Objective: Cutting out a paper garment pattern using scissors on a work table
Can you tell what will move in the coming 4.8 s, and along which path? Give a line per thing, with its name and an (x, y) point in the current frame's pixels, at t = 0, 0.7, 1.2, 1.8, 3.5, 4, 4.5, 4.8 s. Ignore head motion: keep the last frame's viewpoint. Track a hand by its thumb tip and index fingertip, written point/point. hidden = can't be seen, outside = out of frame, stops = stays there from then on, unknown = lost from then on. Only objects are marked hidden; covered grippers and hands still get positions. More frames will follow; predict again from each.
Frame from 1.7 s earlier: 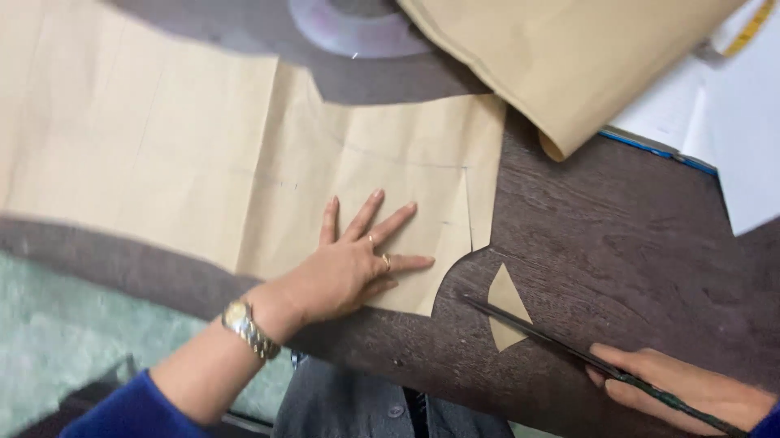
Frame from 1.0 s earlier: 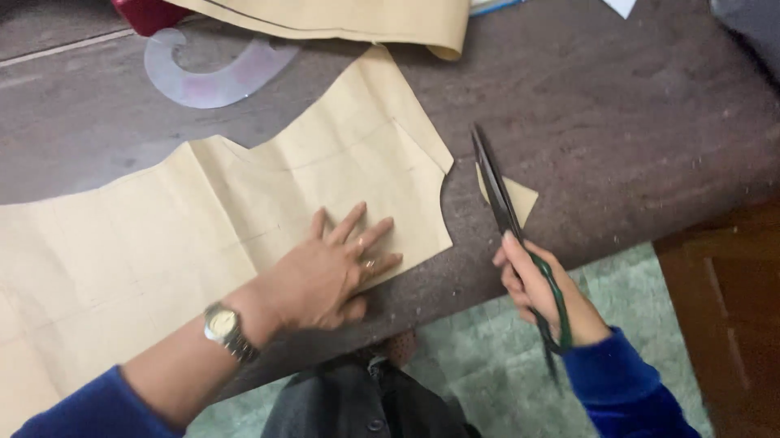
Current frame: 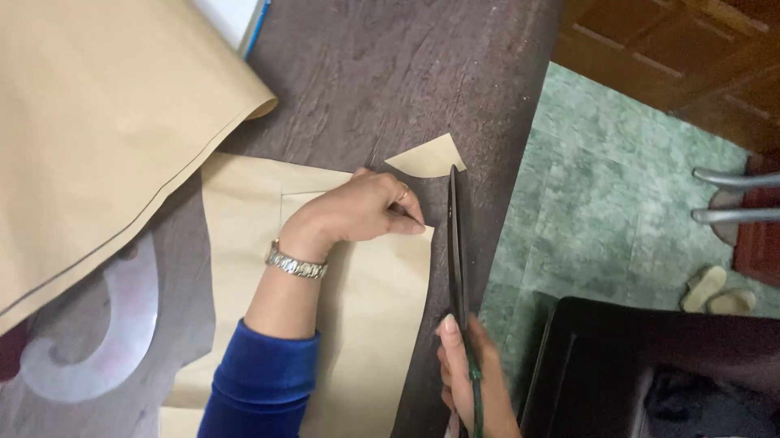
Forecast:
large scissors with green handles: (461, 304) (453, 326) (445, 343) (441, 351) hidden (433, 373) (430, 373) (433, 385)
tan paper garment pattern: (335, 335) (347, 288) (343, 298) (344, 303) (349, 312) (357, 313) (368, 356) (357, 409)
left hand: (420, 234)/(415, 233) (428, 242)/(406, 242) (426, 259)/(387, 208) (428, 249)/(408, 241) (429, 243)/(419, 237) (433, 242)/(422, 239) (436, 244)/(421, 239) (439, 247)/(425, 238)
right hand: (450, 332)/(437, 343) (452, 354)/(429, 365) (457, 397)/(413, 390) (459, 395)/(411, 397) unknown

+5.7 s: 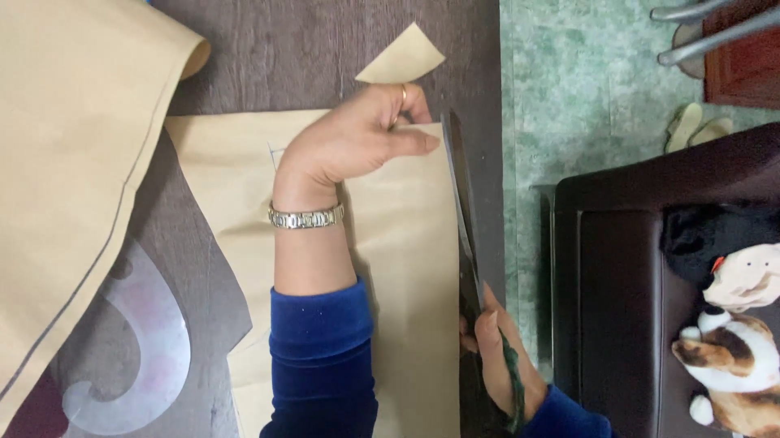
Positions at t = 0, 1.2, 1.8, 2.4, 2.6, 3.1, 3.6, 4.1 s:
tan paper garment pattern: (372, 310) (378, 326) (382, 322) (379, 320) (378, 319) (379, 316) stops
right hand: (487, 315)/(460, 287) (482, 316)/(456, 272) (488, 317)/(456, 277) (486, 320)/(484, 288) (486, 317)/(479, 283) (482, 317)/(485, 285) (476, 309)/(468, 311) (479, 306)/(461, 325)

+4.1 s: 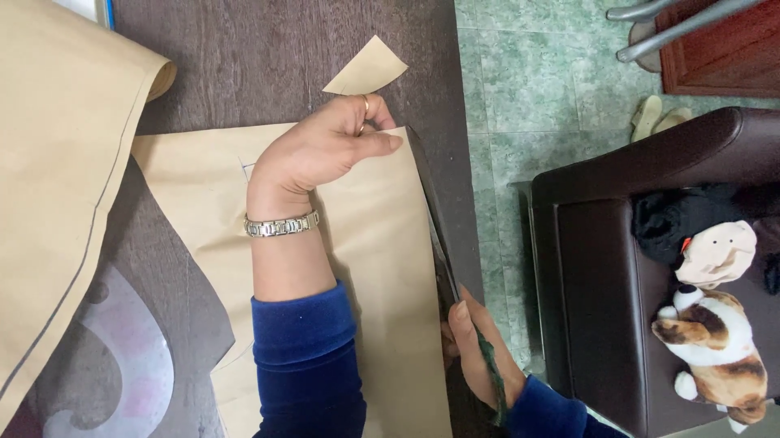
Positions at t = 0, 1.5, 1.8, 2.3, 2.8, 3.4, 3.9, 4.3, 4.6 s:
large scissors with green handles: (447, 280) (448, 270) (449, 270) (449, 271) (449, 268) (448, 267) (448, 267) (455, 236) (446, 166)
left hand: (399, 140)/(390, 144) (394, 133)/(391, 141) (394, 134)/(392, 141) (394, 132)/(391, 141) (393, 133)/(391, 140) (393, 133)/(391, 139) (396, 135)/(394, 141) (390, 126)/(390, 128) (258, 38)/(257, 45)
right hand: (458, 304)/(445, 325) (455, 292)/(417, 276) (451, 288)/(419, 283) (452, 288)/(425, 294) (451, 287)/(435, 302) (452, 286)/(446, 299) (451, 288)/(439, 312) (449, 248)/(448, 278) (425, 183)/(446, 201)

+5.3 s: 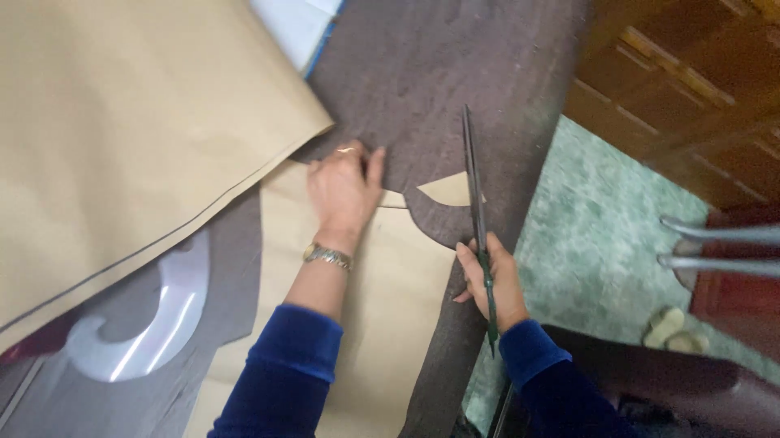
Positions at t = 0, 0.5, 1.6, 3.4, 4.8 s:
large scissors with green handles: (480, 237) (464, 238) (459, 135) (403, 100) (375, 100)
left hand: (381, 153)/(367, 165) (367, 399)/(338, 366) (392, 409)/(385, 422) (402, 241)/(363, 263) (408, 233)/(364, 262)
right hand: (460, 246)/(464, 256) (451, 262)/(465, 282) (472, 138)/(496, 143) (393, 72)/(425, 102) (394, 96)/(394, 93)

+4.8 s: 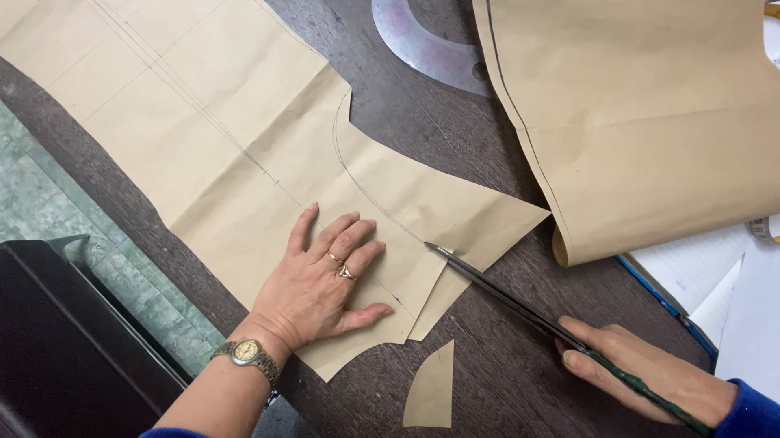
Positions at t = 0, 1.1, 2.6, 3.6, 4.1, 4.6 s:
large scissors with green handles: (561, 333) (545, 320) (540, 319) (537, 319) (532, 318) (520, 311)
right hand: (562, 360)/(562, 362) (546, 342)/(559, 354) (543, 341)/(544, 358) (540, 342)/(547, 359) (535, 343)/(546, 359) (525, 332)/(536, 357)

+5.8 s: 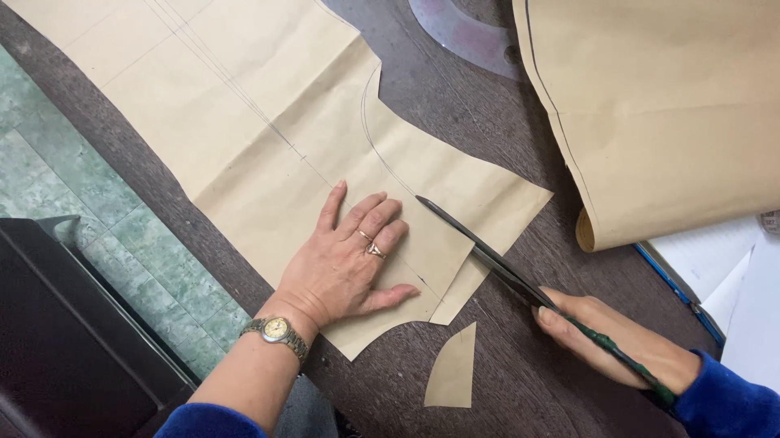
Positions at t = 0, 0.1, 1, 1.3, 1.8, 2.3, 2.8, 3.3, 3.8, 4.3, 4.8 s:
large scissors with green handles: (534, 296) (531, 291) (514, 285) (509, 281) (499, 279) (490, 272) (487, 274) (476, 269) (469, 268) (463, 272) (460, 274)
tan paper garment pattern: (263, 125) (263, 125) (263, 125) (263, 125) (263, 125) (263, 125) (263, 125) (232, 84) (231, 83) (225, 73) (221, 73)
left hand: (417, 292)/(402, 222) (416, 293)/(403, 221) (417, 292)/(398, 225) (419, 291)/(400, 224) (419, 286)/(398, 221) (417, 286)/(396, 223) (329, 168)/(331, 130) (325, 184)/(329, 112) stops
right hand: (539, 318)/(551, 337) (533, 313)/(548, 332) (518, 302)/(537, 325) (512, 298)/(532, 324) (505, 299)/(528, 324) (490, 292)/(511, 317) (488, 295)/(485, 319) (469, 285)/(443, 290) (457, 280)/(426, 265) (448, 278)/(423, 282) (444, 285)/(423, 294)

